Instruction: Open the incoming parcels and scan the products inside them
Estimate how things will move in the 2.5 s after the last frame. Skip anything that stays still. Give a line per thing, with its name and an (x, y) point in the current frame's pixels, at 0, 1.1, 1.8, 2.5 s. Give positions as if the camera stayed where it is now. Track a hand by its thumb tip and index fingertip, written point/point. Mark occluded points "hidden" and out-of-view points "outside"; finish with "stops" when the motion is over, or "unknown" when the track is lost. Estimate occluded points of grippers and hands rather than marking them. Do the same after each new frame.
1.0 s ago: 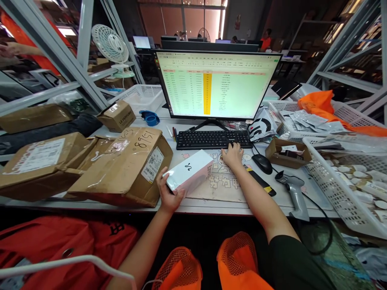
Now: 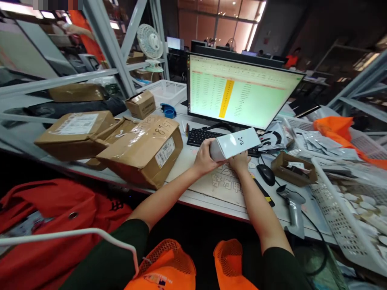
white and pink product box: (235, 144) (206, 131) (230, 143) (219, 163)
left hand: (226, 160)/(215, 141) (209, 140)/(218, 142) unknown
right hand: (229, 156)/(237, 147) (230, 154)/(237, 148) (242, 146)/(237, 139) (233, 163)/(234, 148)

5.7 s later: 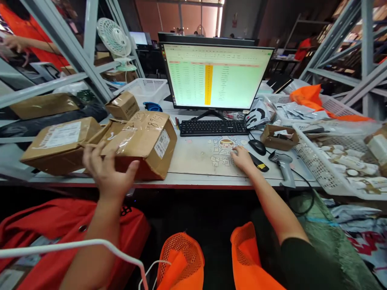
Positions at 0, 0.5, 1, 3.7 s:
gray handheld barcode scanner: (284, 166) (284, 166) (284, 166) (278, 176)
left hand: (139, 161)/(122, 148) (148, 156)/(136, 149) (149, 157)/(136, 150) (136, 149)/(118, 138)
right hand: (232, 152)/(232, 149) (223, 135)/(227, 132) (224, 135)/(228, 129) (269, 178)/(274, 178)

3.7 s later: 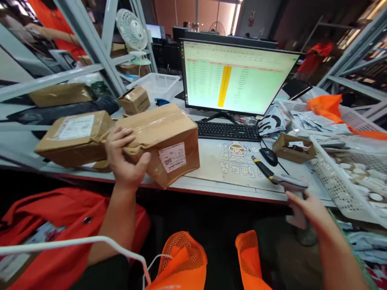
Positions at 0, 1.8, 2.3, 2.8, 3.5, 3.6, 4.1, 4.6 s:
large brown cardboard box with handwritten number: (158, 143) (114, 165) (209, 152) (216, 151) (215, 148) (216, 147) (211, 151) (213, 148)
gray handheld barcode scanner: (294, 192) (314, 185) stops
black and yellow utility knife: (263, 168) (263, 168) (263, 168) (260, 178) (244, 179) (243, 177) (281, 160) (242, 179)
left hand: (151, 153)/(133, 140) (89, 203)/(90, 188) (189, 152)/(180, 140) (222, 173)/(226, 162) (221, 173)/(223, 169) (223, 173)/(224, 170) (214, 179)/(215, 176) (221, 172)/(223, 171)
right hand: (283, 192)/(287, 192) (190, 214)/(194, 174) (254, 184)/(253, 174) (261, 183)/(260, 169) (249, 185)/(247, 170) (248, 185)/(246, 170) (278, 165)/(282, 154) (247, 187)/(245, 173)

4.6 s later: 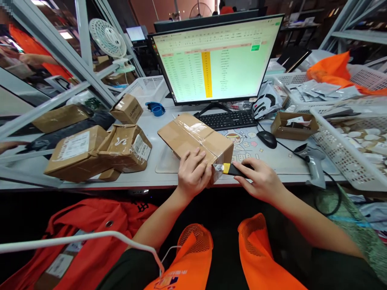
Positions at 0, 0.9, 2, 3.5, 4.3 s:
large brown cardboard box with handwritten number: (196, 143) (165, 148) (197, 135) (199, 143) (192, 140)
black and yellow utility knife: (232, 169) (259, 168) (229, 160) (188, 144) (169, 140)
left hand: (208, 166)/(209, 164) (142, 168)/(131, 160) (209, 161)/(206, 147) (190, 155)/(191, 147) (186, 156)/(188, 149)
right hand: (237, 176)/(233, 162) (260, 170)/(258, 162) (234, 167)/(228, 155) (200, 145)/(196, 136) (183, 143)/(187, 139)

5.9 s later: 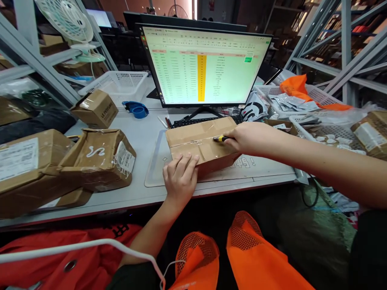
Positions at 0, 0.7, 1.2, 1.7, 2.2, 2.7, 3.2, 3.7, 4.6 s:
large brown cardboard box with handwritten number: (204, 147) (211, 151) (212, 154) (214, 155) (219, 155) (211, 165) (220, 164) (212, 166) (216, 178)
black and yellow utility knife: (221, 139) (249, 141) (262, 158) stops
left hand: (195, 165)/(198, 156) (234, 134)/(235, 131) (248, 133)/(238, 127) (240, 127)/(235, 130) (237, 123)/(228, 127) (211, 146)/(214, 141) (218, 127)/(212, 136) (203, 125)/(198, 120) (165, 202)/(165, 186)
right hand: (225, 142)/(229, 144) (247, 138)/(242, 140) (241, 140)/(237, 130) (254, 155)/(245, 149) (257, 160)/(250, 155) (218, 171)/(221, 152) (233, 185)/(245, 184) (245, 198)/(236, 188) (268, 159)/(254, 150)

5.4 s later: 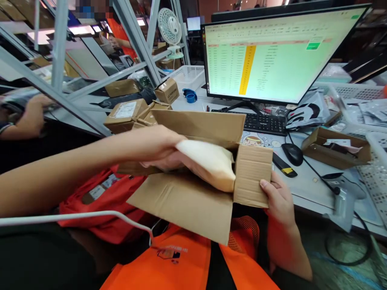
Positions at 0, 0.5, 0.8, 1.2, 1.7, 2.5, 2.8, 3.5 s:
large brown cardboard box with handwritten number: (197, 173) (220, 138) (212, 133) stops
gray handheld barcode scanner: (346, 201) (346, 201) (346, 201) (346, 201) (346, 201) (370, 271) (359, 268) hidden
white and pale yellow plastic product pouch: (207, 163) outside (112, 196) (179, 249) (257, 228) (292, 163) (290, 160) (286, 155)
left hand: (180, 150)/(178, 150) (69, 119)/(105, 103) unknown
right hand: (260, 178)/(253, 169) (270, 151)/(267, 145) (253, 199)/(243, 202) (206, 228)/(207, 202) (311, 236)/(327, 217) (339, 259)/(344, 250) (332, 257)/(333, 243) unknown

